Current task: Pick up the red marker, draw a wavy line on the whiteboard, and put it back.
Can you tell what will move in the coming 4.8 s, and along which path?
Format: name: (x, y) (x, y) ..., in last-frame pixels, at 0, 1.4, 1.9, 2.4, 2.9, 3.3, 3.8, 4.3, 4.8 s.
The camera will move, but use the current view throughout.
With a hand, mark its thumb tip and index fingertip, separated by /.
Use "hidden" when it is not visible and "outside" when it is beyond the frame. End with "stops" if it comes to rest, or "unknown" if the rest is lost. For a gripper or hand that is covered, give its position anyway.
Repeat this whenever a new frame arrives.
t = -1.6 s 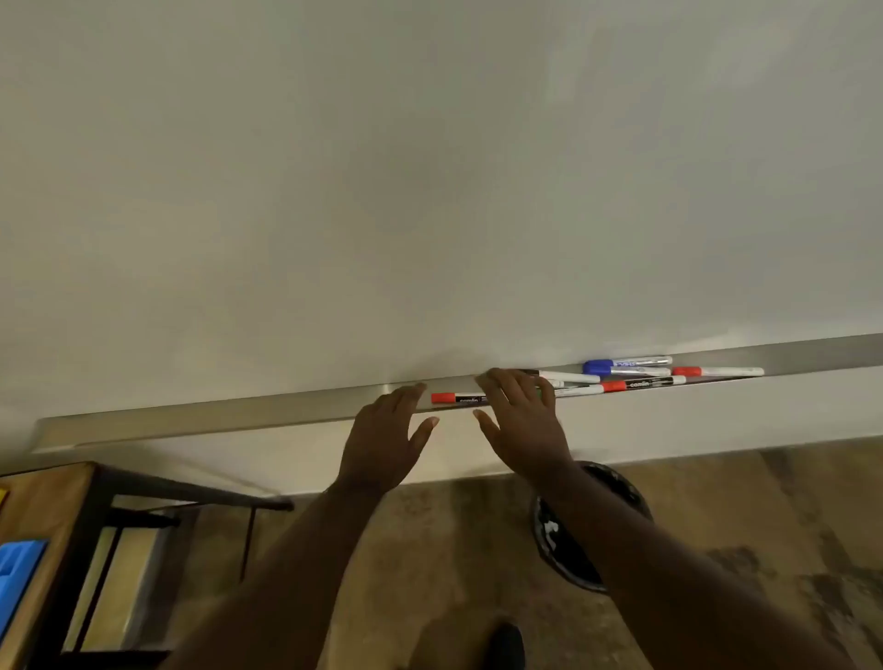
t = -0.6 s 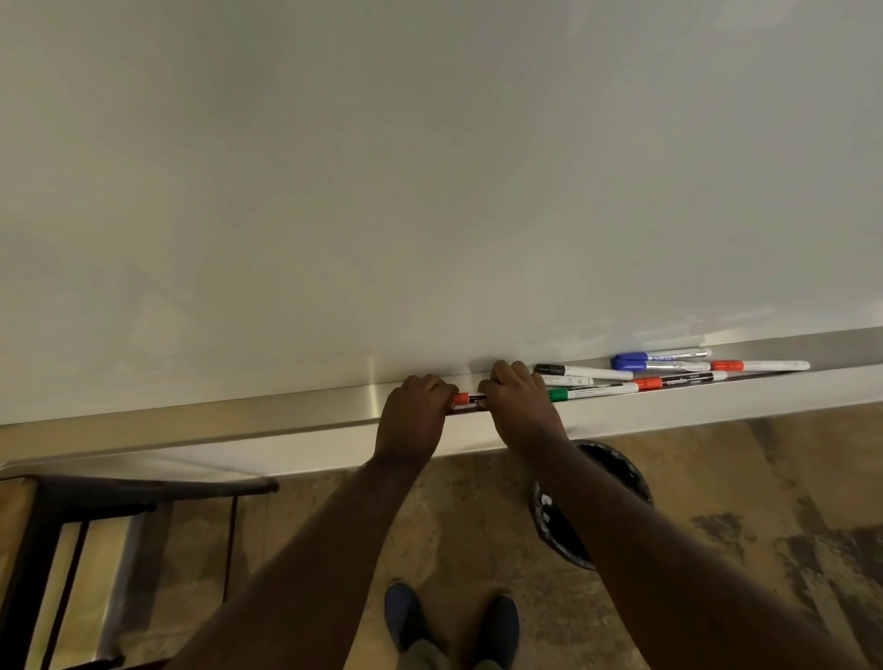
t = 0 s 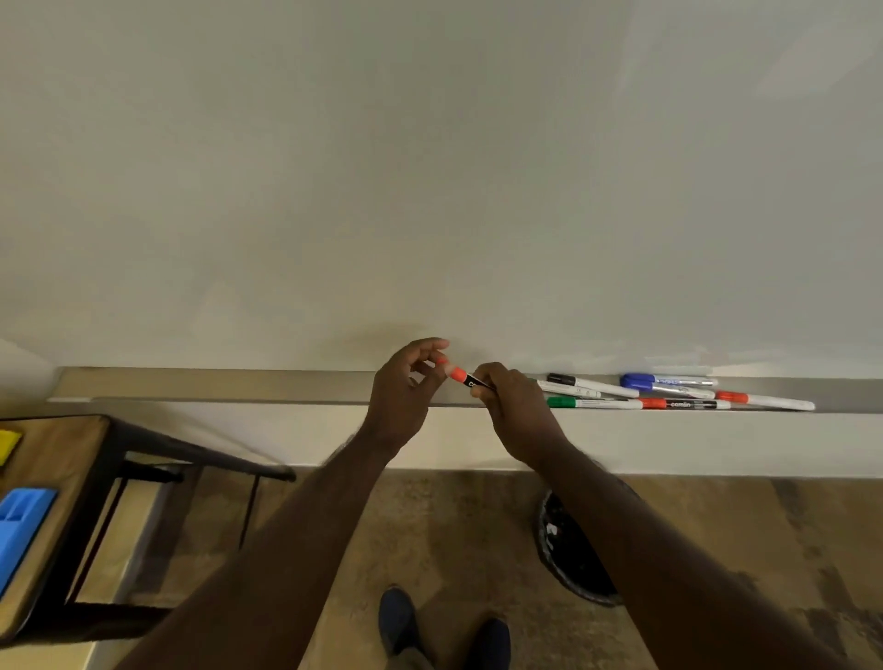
red marker: (475, 383) (340, 312) outside hidden hidden hidden hidden outside outside
red marker cap: (444, 363) (33, 147) outside hidden hidden hidden hidden hidden hidden
left hand: (448, 362)/(449, 346) outside/(33, 110) unknown
right hand: (477, 384)/(474, 384) (317, 303)/(316, 321) outside unknown

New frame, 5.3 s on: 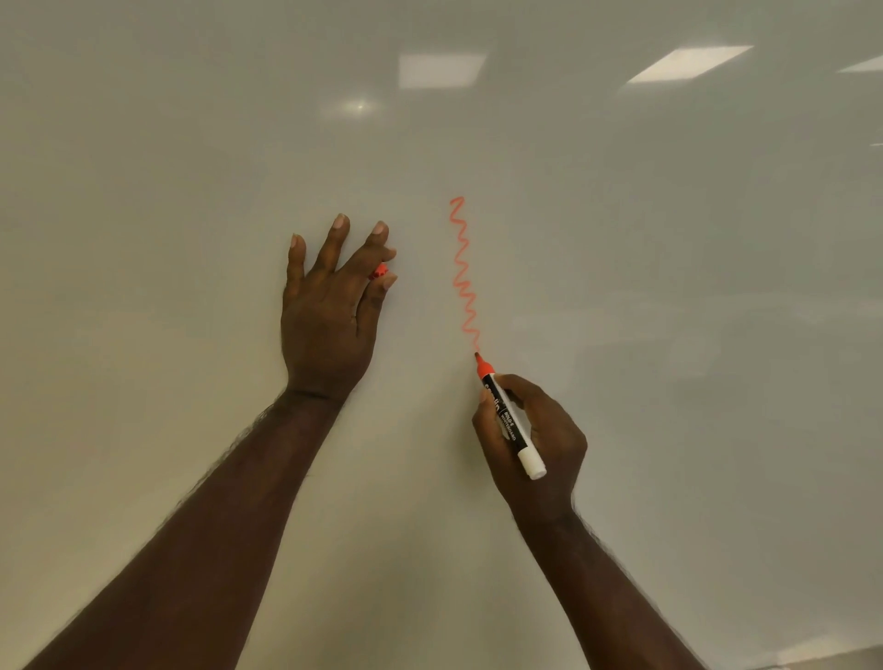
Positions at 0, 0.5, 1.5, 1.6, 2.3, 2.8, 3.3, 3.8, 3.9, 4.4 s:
red marker: (509, 419) (543, 415) (390, 551) (377, 554) (313, 583) (290, 602) (304, 648) outside outside outside
red marker cap: (379, 271) (378, 270) (306, 492) (306, 504) (257, 552) (246, 576) (268, 629) outside outside outside
left hand: (383, 269)/(376, 237) (379, 269)/(379, 239) (286, 492)/(315, 476) (283, 507)/(315, 488) (234, 548)/(272, 528) (218, 578)/(247, 560) (249, 635)/(273, 619) outside outside outside
right hand: (497, 398)/(497, 384) (523, 391)/(527, 372) (383, 543)/(398, 539) (370, 556)/(386, 549) (301, 586)/(320, 576) (300, 601)/(293, 591) (316, 648)/(316, 636) outside outside outside

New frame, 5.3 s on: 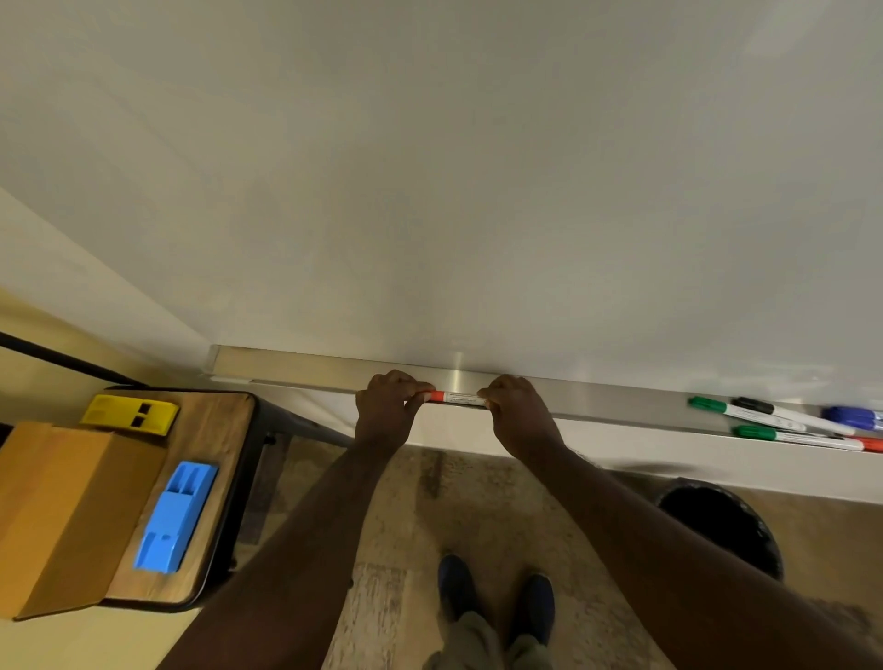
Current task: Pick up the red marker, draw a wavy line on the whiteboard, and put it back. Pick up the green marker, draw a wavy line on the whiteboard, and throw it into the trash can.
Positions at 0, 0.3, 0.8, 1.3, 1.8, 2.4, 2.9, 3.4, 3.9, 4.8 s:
green marker: (742, 413) (742, 413) (742, 413) (742, 413) (749, 415) (737, 414) (736, 409) (734, 395) (702, 357) (635, 315)
green marker cap: (706, 405) (706, 405) (706, 405) (706, 405) (714, 406) (710, 408) (701, 404) (684, 383) (667, 311) (611, 273)
left hand: (425, 392)/(429, 387) (426, 390)/(426, 379) (518, 406)/(515, 384) (686, 415)/(676, 397) (727, 412)/(718, 396) (705, 416)/(706, 402) (699, 409)/(700, 394) (711, 388)/(720, 375) (692, 324)/(705, 317) (605, 255)/(663, 261)
right hand: (495, 403)/(479, 391) (489, 406)/(483, 387) (574, 418)/(569, 398) (738, 438)/(736, 419) (785, 425)/(782, 415) (772, 421)/(764, 412) (761, 422)/(756, 404) (749, 405)/(739, 392) (702, 361)/(675, 349) (632, 313)/(598, 316)

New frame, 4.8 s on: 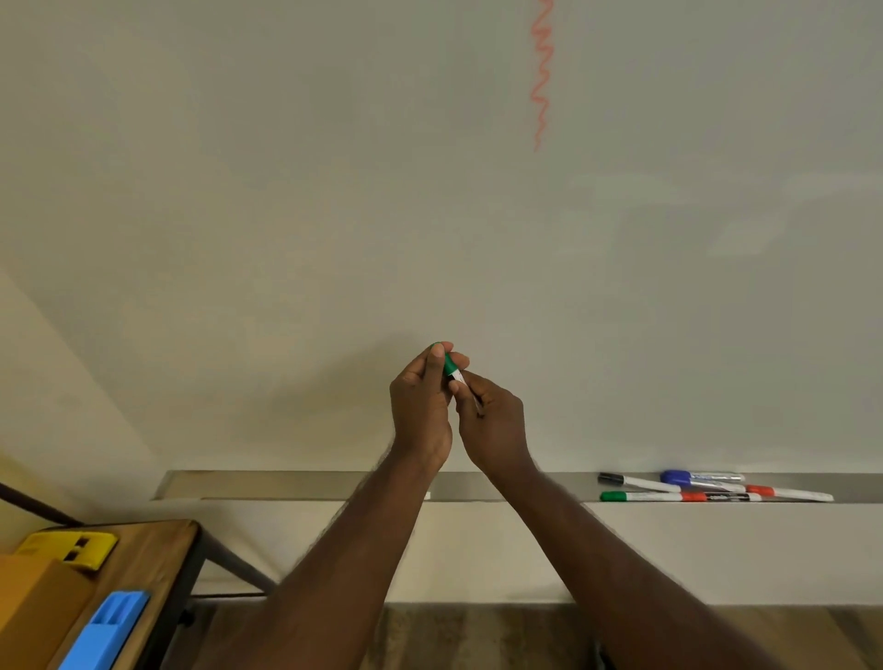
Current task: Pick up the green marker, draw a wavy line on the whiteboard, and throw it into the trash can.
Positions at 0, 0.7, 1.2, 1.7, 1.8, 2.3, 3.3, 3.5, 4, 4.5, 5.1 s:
green marker: (462, 383) (444, 392) (485, 380) (531, 255) (571, 196) (657, 44) outside (631, 21) (608, 110) (594, 184) (623, 233)
green marker cap: (450, 363) (429, 374) (275, 217) (408, 169) (427, 133) outside outside outside outside (453, 1) (432, 102)
left hand: (438, 350)/(461, 350) (415, 362)/(432, 359) (261, 212)/(276, 207) (406, 161)/(426, 149) (424, 131)/(440, 113) outside outside outside outside (463, 3)/outside (441, 108)/(439, 60)
right hand: (460, 381)/(447, 387) (439, 385)/(426, 388) (484, 374)/(479, 388) (537, 257)/(539, 224) (570, 208)/(564, 171) (643, 17)/outside outside outside (594, 73)/(608, 66) (579, 155)/(589, 149) (602, 202)/(612, 198)

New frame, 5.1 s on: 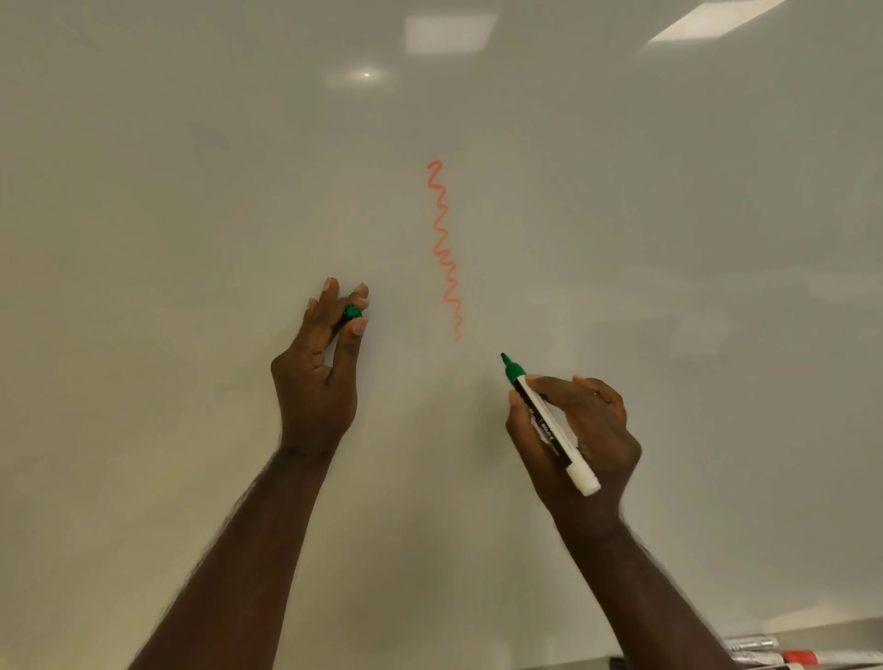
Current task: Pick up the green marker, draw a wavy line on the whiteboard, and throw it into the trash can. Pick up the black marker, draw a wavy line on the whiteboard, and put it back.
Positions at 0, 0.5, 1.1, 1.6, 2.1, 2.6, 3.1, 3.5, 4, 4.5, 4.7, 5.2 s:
green marker: (549, 427) (505, 514) (465, 571) (444, 602) (476, 657) outside outside outside outside stops
green marker cap: (352, 314) (355, 505) (354, 581) (357, 631) outside outside hidden hidden hidden hidden hidden hidden
left hand: (356, 324)/(350, 287) (351, 507)/(371, 489) (343, 585)/(362, 572) (364, 643)/(366, 624) outside outside outside outside outside outside outside (633, 669)/(627, 660)
right hand: (523, 394)/(533, 389) (448, 533)/(448, 508) (408, 603)/(421, 592) (418, 645)/(419, 620) outside/(457, 669) outside outside outside outside outside outside outside/(670, 669)

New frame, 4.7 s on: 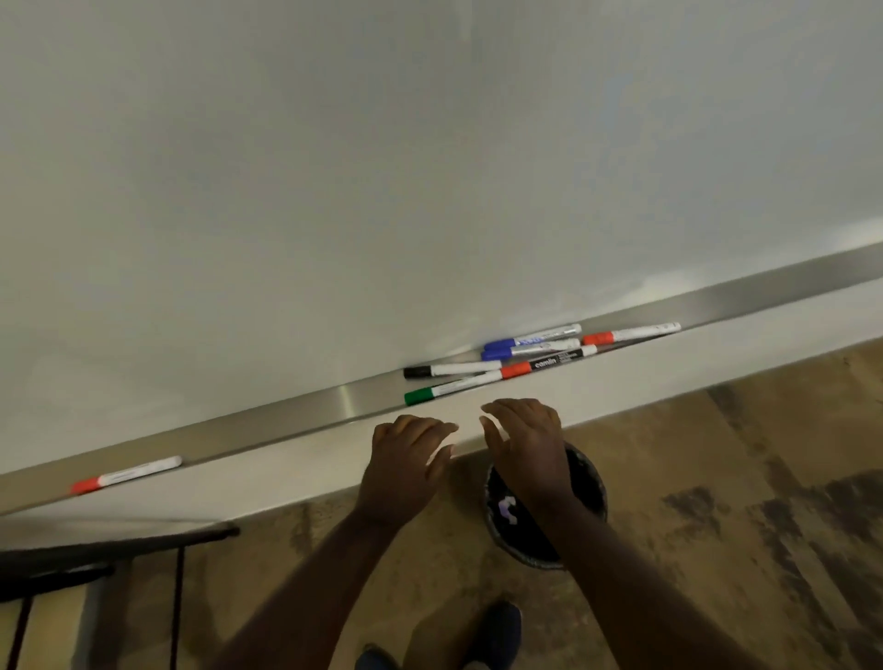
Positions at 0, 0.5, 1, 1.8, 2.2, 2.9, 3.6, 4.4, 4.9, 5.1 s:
black marker: (453, 369) (440, 368) (440, 371) (398, 376) (267, 391) outside outside hidden hidden hidden
black marker cap: (417, 372) (424, 372) (427, 375) (376, 382) (235, 373) outside outside hidden hidden hidden
left hand: (449, 443)/(452, 424) (411, 378)/(414, 369) (412, 375)/(420, 370) (357, 383)/(368, 372) (206, 381)/(213, 365) outside unknown
right hand: (487, 421)/(488, 407) (457, 379)/(457, 370) (451, 371)/(452, 366) (420, 393)/(406, 373) (265, 396)/(259, 401) outside outside unknown

